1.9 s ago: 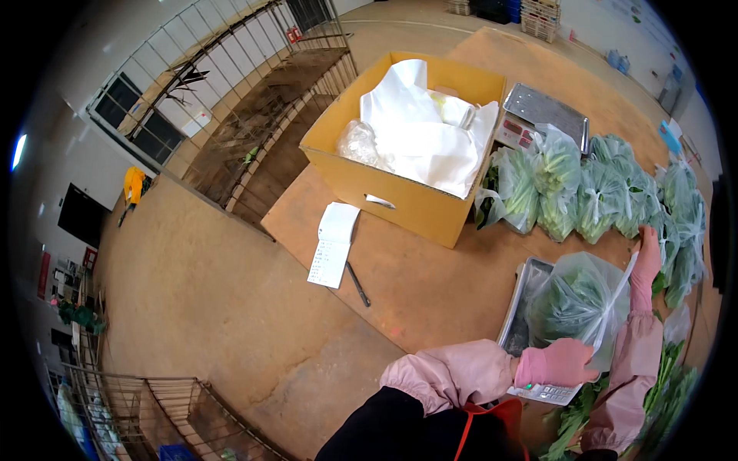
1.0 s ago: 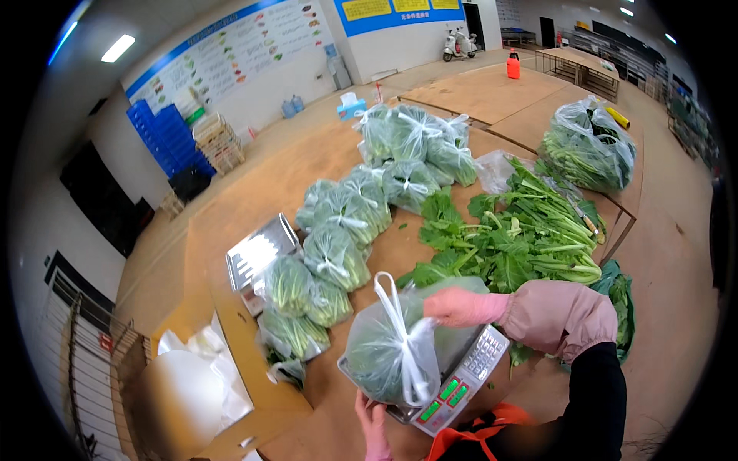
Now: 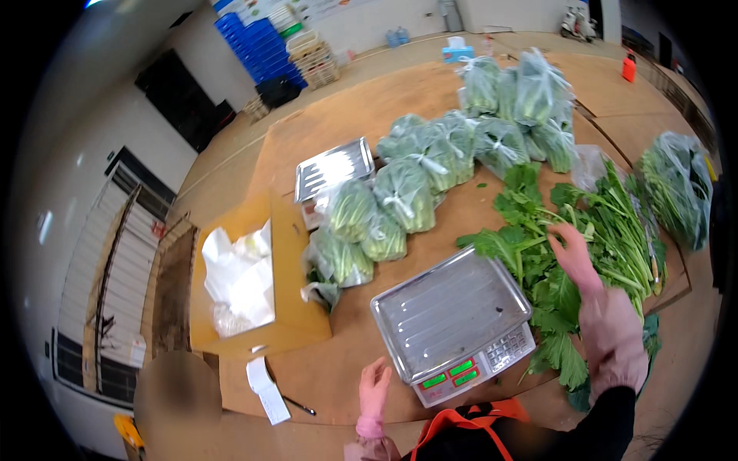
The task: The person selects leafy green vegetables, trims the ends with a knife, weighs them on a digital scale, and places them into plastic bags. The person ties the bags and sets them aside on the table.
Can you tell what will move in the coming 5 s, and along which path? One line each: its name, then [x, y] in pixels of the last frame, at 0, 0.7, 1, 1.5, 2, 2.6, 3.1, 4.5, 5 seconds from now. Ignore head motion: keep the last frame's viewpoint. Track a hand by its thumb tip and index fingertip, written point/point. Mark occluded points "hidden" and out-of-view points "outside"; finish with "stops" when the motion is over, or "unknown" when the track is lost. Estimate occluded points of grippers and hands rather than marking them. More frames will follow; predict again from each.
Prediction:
empty translucent plastic bag: [223, 256] [222, 252] [227, 254] [177, 237] [291, 321] [396, 334] [380, 386] [374, 365] [411, 367]
left hand: [387, 370]/[380, 361] [231, 261]/[221, 264] [233, 260]/[229, 266] [147, 239]/[148, 237] [206, 342]/[202, 327] [351, 375]/[337, 346] [335, 399]/[342, 377] [303, 376]/[332, 358] [362, 376]/[365, 372]
right hand: [551, 238]/[550, 228] [534, 344]/[532, 337] [532, 343]/[530, 338] [497, 334]/[495, 326] [382, 304]/[364, 300] [413, 385]/[403, 370] [442, 356]/[439, 336] [433, 373]/[425, 369] [410, 382]/[420, 373]

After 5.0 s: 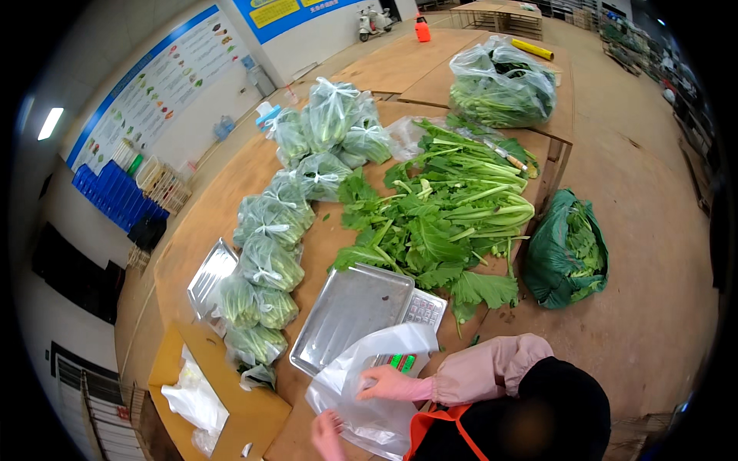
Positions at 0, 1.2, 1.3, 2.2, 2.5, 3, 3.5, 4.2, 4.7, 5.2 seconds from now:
empty translucent plastic bag: [367, 386] [316, 453] [327, 435] [302, 370] [336, 349] [319, 329] [335, 301] [468, 147] stops
thick-stemmed leafy green vegetable: hidden hidden hidden hidden hidden hidden hidden [485, 213] [477, 193] [448, 155]
left hand: [324, 414]/[328, 411] [324, 432]/[311, 420] [310, 433]/[297, 421] [284, 409]/[265, 393] [376, 397]/[362, 375] [352, 359]/[324, 339] [327, 375]/[321, 359] [512, 240]/[505, 217] [500, 195]/[484, 167] [441, 94]/[406, 92]
right hand: [359, 395]/[365, 384] [348, 414]/[329, 398] [343, 363]/[331, 353] [398, 319]/[375, 299] [399, 297]/[386, 273] [388, 292]/[349, 274] [439, 280]/[428, 269] [521, 212]/[521, 203] [523, 188]/[513, 182] [518, 163]/[519, 158]

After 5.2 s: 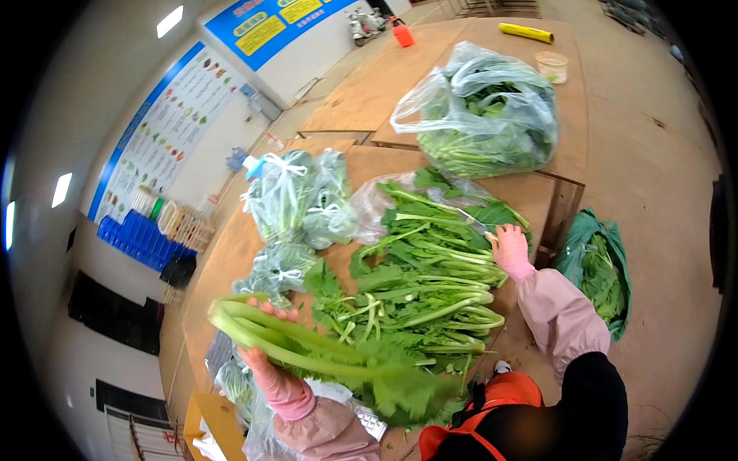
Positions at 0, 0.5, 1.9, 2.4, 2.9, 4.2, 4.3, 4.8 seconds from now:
wooden-handled knife: [481, 227] [478, 223] [414, 248] [453, 119] [480, 241] [500, 269] [503, 261] [489, 218]
thick-stemmed leafy green vegetable: [323, 352] [396, 322] [382, 282] [242, 382] [296, 397] [378, 359] [380, 358] [382, 350]
single green leaf stalk: hidden hidden [424, 294] [405, 199] [416, 217] hidden hidden hidden
slender leafy green vegetable: hidden hidden hidden hidden [439, 269] [455, 265] [455, 262] [436, 224]
left hand: [256, 346]/[252, 300] [415, 315]/[387, 292] [403, 273]/[377, 260] [213, 365]/[185, 341] [301, 387]/[270, 358] [412, 362]/[394, 331] [413, 361]/[395, 331] [415, 354]/[398, 325]
right hand: [494, 241]/[498, 232] [490, 239]/[494, 233] [404, 262]/[406, 258] [453, 148]/[453, 146] [484, 252]/[489, 242] [497, 282]/[501, 271] [499, 273]/[502, 263] [483, 223]/[488, 219]

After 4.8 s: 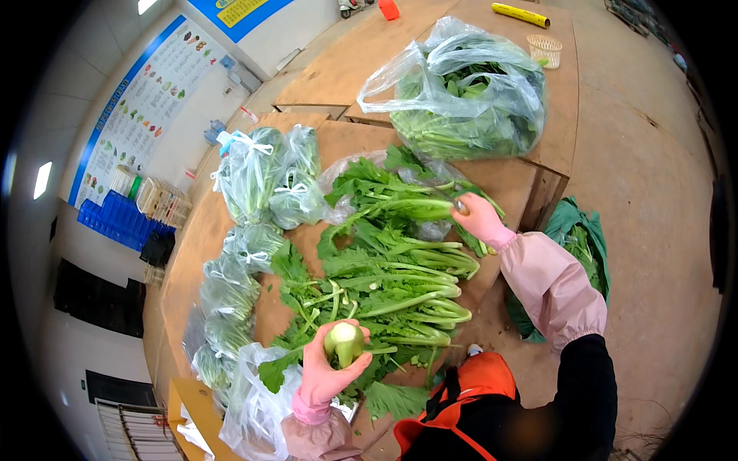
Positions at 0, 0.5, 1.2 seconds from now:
wooden-handled knife: [460, 206] [382, 247] [359, 256]
thick-stemmed leafy green vegetable: [339, 346] [372, 319] [357, 315]
slender leafy green vegetable: [404, 210] [358, 265] [351, 266]
left hand: [369, 355]/[352, 324] [387, 317]/[380, 289] [378, 324]/[366, 290]
right hand: [453, 211]/[459, 207] [362, 266]/[373, 250] [392, 246]/[391, 233]

